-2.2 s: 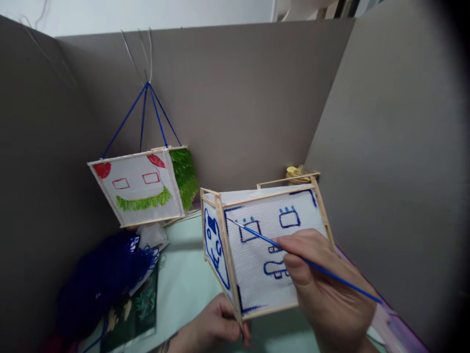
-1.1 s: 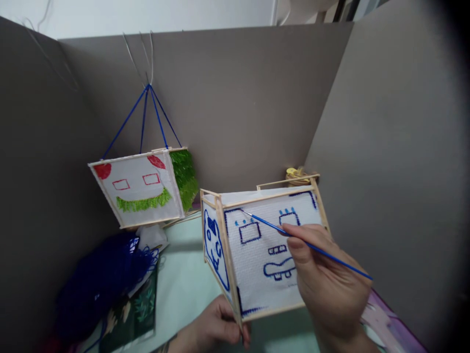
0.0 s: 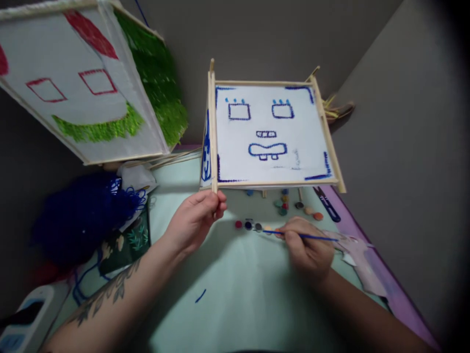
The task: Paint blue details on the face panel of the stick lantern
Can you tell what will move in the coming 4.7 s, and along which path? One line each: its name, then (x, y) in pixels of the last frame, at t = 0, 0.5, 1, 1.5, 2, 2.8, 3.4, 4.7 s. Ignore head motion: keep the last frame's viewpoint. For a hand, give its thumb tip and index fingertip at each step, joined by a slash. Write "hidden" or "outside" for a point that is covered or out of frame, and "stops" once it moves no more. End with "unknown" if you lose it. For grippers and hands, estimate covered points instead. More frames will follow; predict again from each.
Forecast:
stick lantern with blue face drawings: (269, 133) (260, 129) (257, 127) (270, 158) (264, 188) (267, 191) stops
thin blue paintbrush: (295, 234) (283, 218) (287, 216) (446, 277) hidden (358, 182) (351, 175) (359, 174)
left hand: (219, 196)/(220, 204) (207, 180)/(209, 186) (202, 178)/(204, 184) (225, 222)/(230, 232) (233, 262)/(241, 264) (231, 267)/(242, 266) stops
right hand: (288, 235)/(281, 238) (276, 216)/(272, 221) (281, 212)/(276, 217) outside/(439, 278) (398, 201)/(368, 186) (313, 176)/(308, 161) (312, 172)/(302, 158) (325, 171)/(311, 159)

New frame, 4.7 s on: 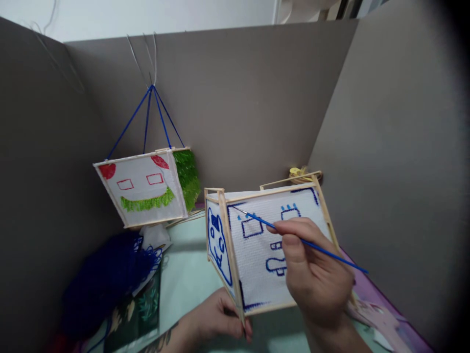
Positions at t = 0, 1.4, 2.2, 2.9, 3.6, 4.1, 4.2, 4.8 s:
stick lantern with blue face drawings: (269, 248) (254, 206) (246, 203) (247, 203) (264, 241) (265, 250) stops
thin blue paintbrush: (300, 239) outside (288, 286) (290, 285) (293, 272) (298, 254) (297, 255) (291, 250)
left hand: (243, 337)/(253, 340) (217, 254)/(220, 258) (209, 247)/(212, 251) (209, 248)/(212, 251) (231, 316)/(242, 325) (231, 334)/(243, 339) stops
right hand: (286, 236)/(275, 230) (336, 349)/(320, 346) (282, 283)/(279, 293) (283, 280)/(280, 291) unknown

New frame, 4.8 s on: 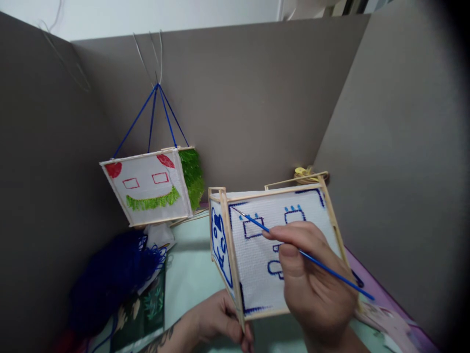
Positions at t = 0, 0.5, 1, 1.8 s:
thin blue paintbrush: (303, 252) (329, 245) (301, 243) (313, 255)
right hand: (283, 247)/(272, 237) (308, 236)/(292, 231) (284, 239)/(273, 232) (294, 250)/(282, 239)

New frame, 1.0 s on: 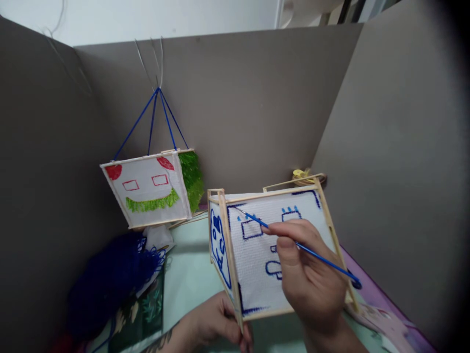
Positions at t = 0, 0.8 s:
thin blue paintbrush: (297, 244) (309, 255)
right hand: (281, 240)/(271, 233) (291, 251)/(279, 240)

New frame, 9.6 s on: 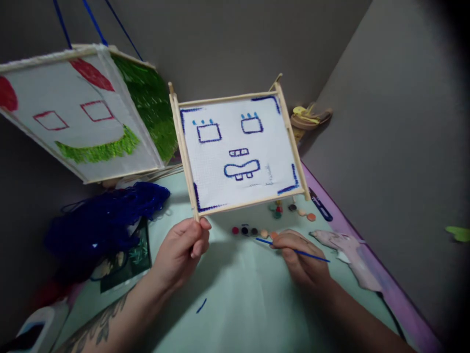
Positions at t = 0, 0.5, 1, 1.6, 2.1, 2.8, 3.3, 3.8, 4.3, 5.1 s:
stick lantern with blue face drawings: (237, 153) (228, 147) (229, 147) (232, 151) (254, 182) (254, 195) (259, 194) stops
thin blue paintbrush: (289, 248) (271, 226) (286, 243) (276, 277) hidden (334, 237) (317, 231) (307, 226) (315, 229) (302, 218)
left hand: (202, 220)/(208, 226) (189, 205)/(195, 212) (185, 201)/(191, 209) (186, 204)/(193, 212) (214, 250)/(225, 254) (220, 264)/(231, 268) stops
right hand: (286, 251)/(275, 248) (267, 227)/(261, 229) (278, 246)/(267, 243) (269, 279)/(262, 269) unknown

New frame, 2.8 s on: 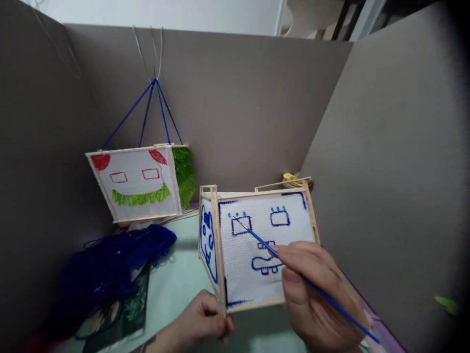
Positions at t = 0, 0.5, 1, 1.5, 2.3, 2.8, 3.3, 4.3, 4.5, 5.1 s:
thin blue paintbrush: (306, 279) (297, 275) (290, 271) (295, 274) (287, 265) (290, 267) (290, 268) (288, 265) (290, 267) (315, 270)
right hand: (286, 269)/(282, 256) (279, 267)/(274, 253) (278, 265)/(270, 252) (280, 266)/(273, 253) (277, 263)/(268, 251) (278, 263)/(269, 250) (277, 262)/(270, 250) (276, 262)/(268, 250) (278, 264)/(269, 251) (303, 268)/(289, 252)

